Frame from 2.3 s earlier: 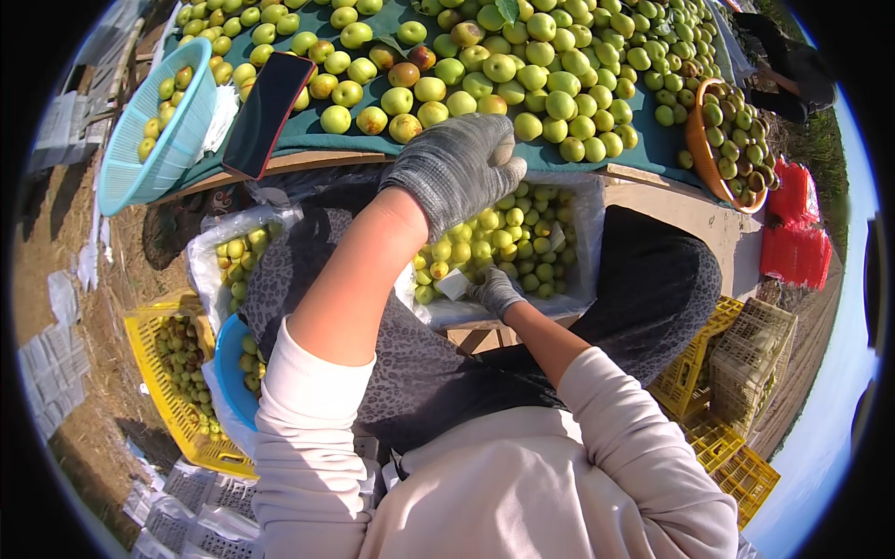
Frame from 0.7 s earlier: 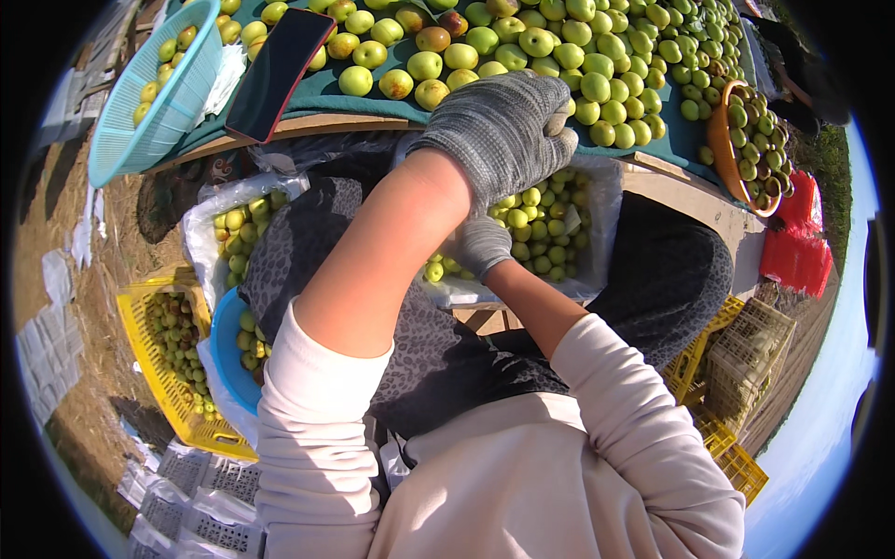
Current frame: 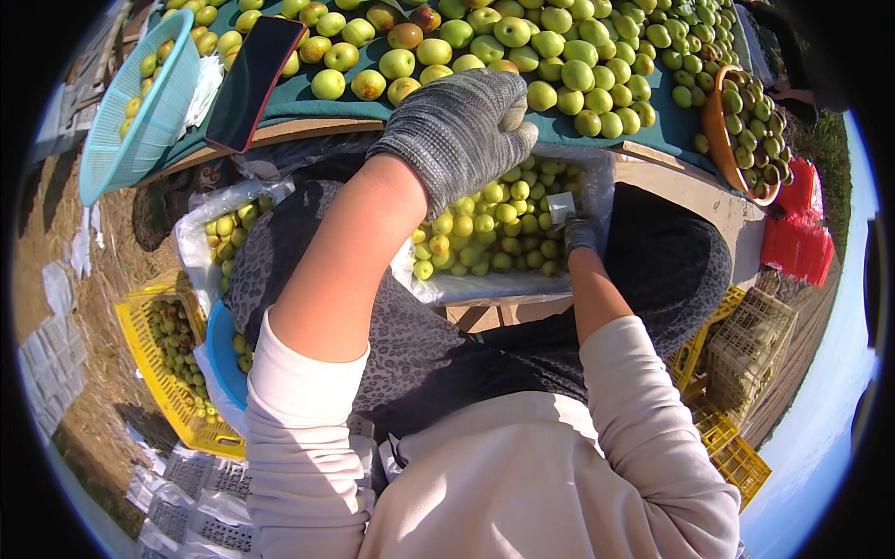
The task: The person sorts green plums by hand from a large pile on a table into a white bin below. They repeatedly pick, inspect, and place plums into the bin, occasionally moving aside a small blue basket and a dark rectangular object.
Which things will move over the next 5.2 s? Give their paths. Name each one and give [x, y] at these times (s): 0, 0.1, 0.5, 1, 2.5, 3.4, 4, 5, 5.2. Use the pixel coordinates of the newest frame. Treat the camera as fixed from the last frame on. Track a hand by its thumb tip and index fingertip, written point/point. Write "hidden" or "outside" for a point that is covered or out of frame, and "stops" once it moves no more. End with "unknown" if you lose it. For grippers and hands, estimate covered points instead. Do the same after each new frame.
smartphone in red case: [255, 84] [255, 84] [255, 84] [244, 94] [147, 54] [117, 52] [283, 17] [252, 65] [252, 65]
white paper slips: [562, 207] [569, 207] [589, 155] [200, 70] stops
left hand: [530, 138]/[500, 115] [533, 138]/[498, 123] [483, 193]/[480, 173] [557, 155]/[564, 126] [153, 17]/[157, 34] [117, 28]/[135, 28] [321, 22]/[252, 26] [471, 41]/[422, 2] [477, 37]/outside
right hand: [566, 214]/[572, 218] [575, 204]/[579, 207] [620, 166]/[619, 174] [243, 24]/[258, 33] [305, 64]/[288, 48] [258, 64]/[237, 49] outside [531, 17]/outside outside

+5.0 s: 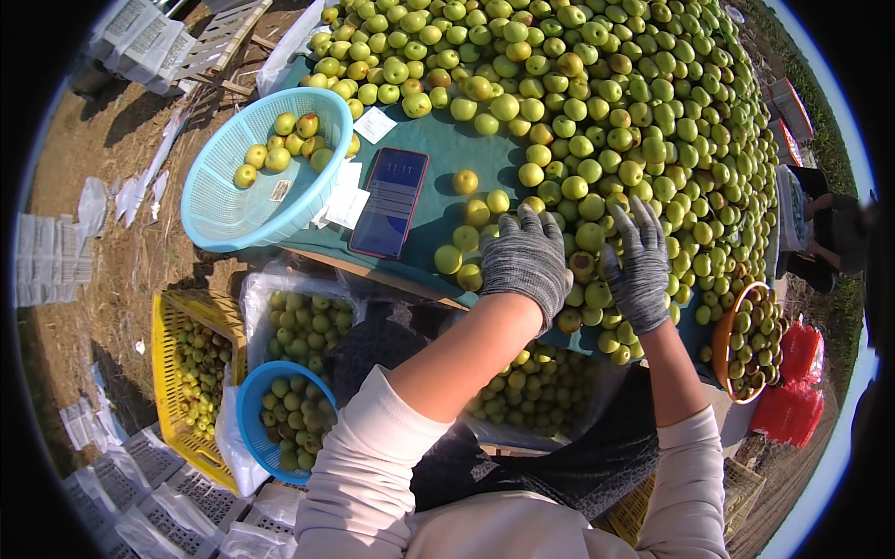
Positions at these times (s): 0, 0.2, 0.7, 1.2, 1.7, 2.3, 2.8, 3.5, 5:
red-blushed plums: hidden hidden hidden hidden [512, 78] [647, 234] [672, 317] [343, 144] hidden
left hand: [564, 269]/[540, 213] [569, 264]/[548, 209] [591, 230]/[571, 173] [587, 231]/[560, 175] [588, 229]/[565, 177] [575, 238]/[556, 186] [572, 236]/[564, 184] [590, 243]/[577, 200] [588, 249]/[570, 196]
right hand: [612, 248]/[618, 207] [604, 174]/[615, 136] [563, 69]/[557, 45] [576, 127]/[570, 118] [522, 105]/[520, 82] [652, 244]/[630, 201] [689, 283]/[670, 286] [325, 124]/[330, 115] [517, 64]/[525, 52]

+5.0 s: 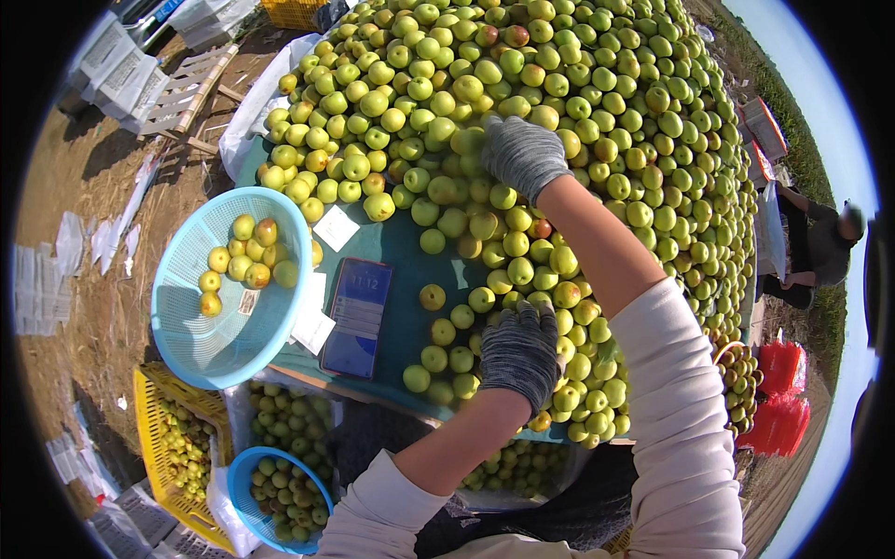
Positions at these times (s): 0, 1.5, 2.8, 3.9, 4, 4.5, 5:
yellow-brown plum: hidden hidden [462, 152] [520, 347] [522, 353] [474, 510] [267, 472]
yellow-green plum: hidden hidden hidden hidden hidden [505, 521] [558, 486]
left hand: [557, 352]/[540, 300] [560, 376]/[556, 329] [584, 350]/[570, 313] [446, 298]/[481, 273] [452, 313]/[476, 283] [478, 523]/[478, 479] [272, 467]/[255, 462]
right hand: [488, 149]/[498, 130] [440, 48]/[454, 23] [464, 168]/[457, 142] [513, 379]/[502, 299] [519, 388]/[505, 309] [467, 549]/[455, 459] [549, 470]/[540, 458]

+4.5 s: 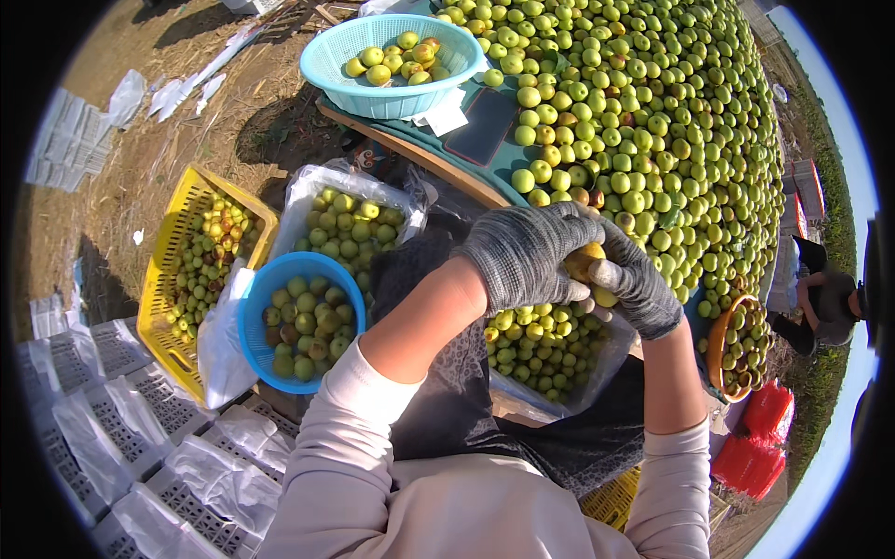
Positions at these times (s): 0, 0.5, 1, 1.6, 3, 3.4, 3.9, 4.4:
yellow-brown plum: [585, 260] [292, 297] hidden hidden hidden hidden hidden hidden
yellow-green plum: [604, 293] [612, 345] [607, 356] [603, 358] [478, 77] [449, 70] hidden hidden
left hand: [578, 291]/[591, 228] [302, 289]/[282, 284] [376, 242]/[355, 222] [357, 266]/[340, 253] [609, 247]/[613, 217] [601, 251]/[603, 215] [621, 243]/[619, 205] [620, 167]/[625, 184]
right hand: [599, 258]/[569, 215] [614, 310]/[602, 305] [612, 343]/[604, 323] [606, 341]/[595, 331] [490, 53]/[482, 61] [591, 119]/[589, 110] [629, 172]/[647, 171] [672, 157]/[678, 140]

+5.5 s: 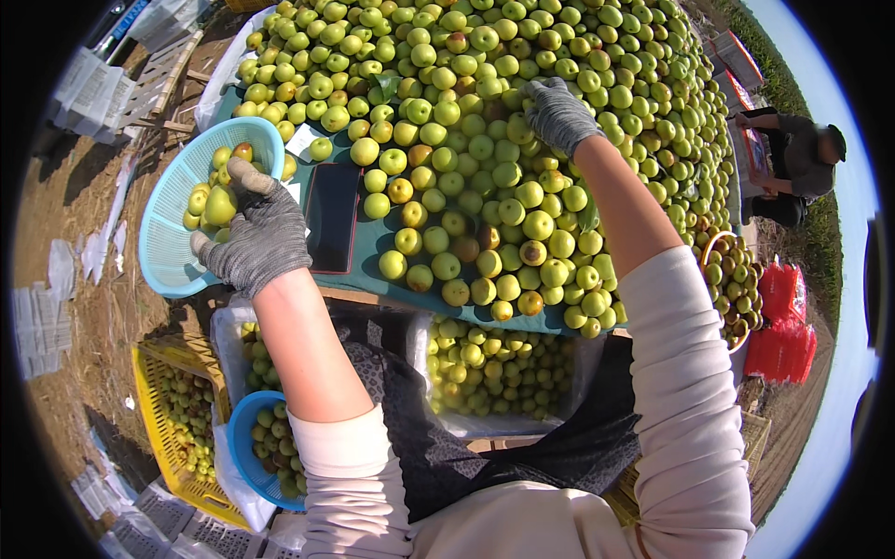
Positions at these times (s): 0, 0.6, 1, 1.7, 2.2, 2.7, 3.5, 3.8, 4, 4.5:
green plum: hidden [503, 185] [503, 253] hidden hidden hidden hidden hidden hidden hidden
green leaf: [587, 212] [587, 212] [587, 212] [587, 212] [610, 205] [658, 418] hidden hidden hidden hidden
left hand: [191, 232]/[223, 168] [459, 163]/[474, 172] [519, 202]/[526, 219] [280, 316]/[278, 317] [268, 345]/[278, 341] [258, 373]/[252, 356] [403, 370]/[390, 333] [462, 319]/[441, 242] [468, 310]/[454, 229] [495, 306]/[478, 218]
right hand: [531, 111]/[527, 94] [514, 169]/[506, 165] [553, 216]/[503, 220] [617, 314]/[618, 300] [602, 241]/[612, 210] [646, 425]/[649, 417] [682, 392]/[685, 381] [627, 334]/[648, 302] [596, 308]/[630, 269] [605, 272]/[593, 254]

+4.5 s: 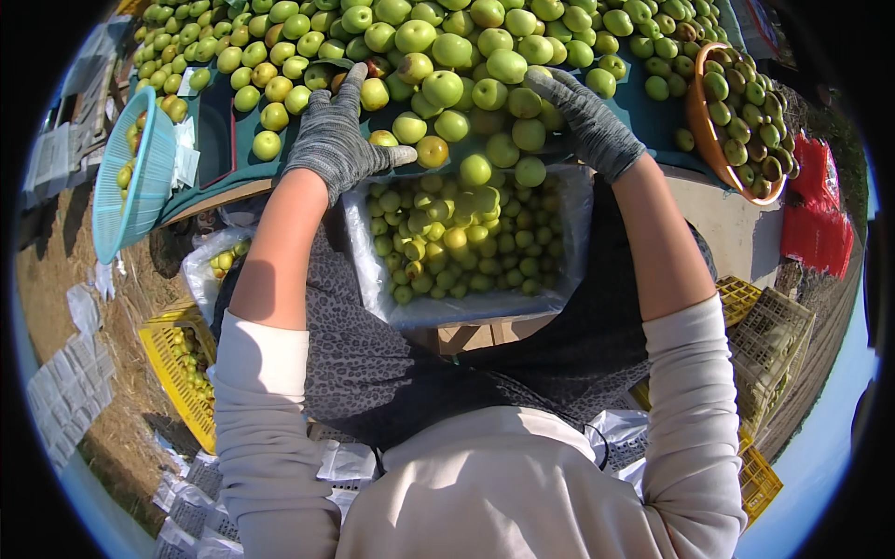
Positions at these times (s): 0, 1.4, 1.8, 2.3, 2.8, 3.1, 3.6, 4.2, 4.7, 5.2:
large yellow-green plum: hidden [413, 94] [426, 110] [463, 68] [454, 88] [463, 102] [424, 90] [117, 191] hidden hidden
left hand: [408, 156]/[362, 67] [425, 116]/[391, 54] [429, 140]/[406, 61] [478, 99]/[456, 48] [479, 125]/[450, 57] [483, 133]/[460, 72] [402, 70]/[436, 62] [111, 175]/[112, 183] [397, 153]/[363, 85] [487, 160]/[446, 63]
right hand: [530, 74]/[528, 69] [511, 92]/[505, 69] [460, 107]/[450, 75] [474, 105]/[463, 26] [502, 97]/[463, 66] [491, 99]/[460, 75] [581, 85]/[605, 71] [550, 77]/[600, 55] [585, 65]/[576, 67] [545, 57]/[503, 79]

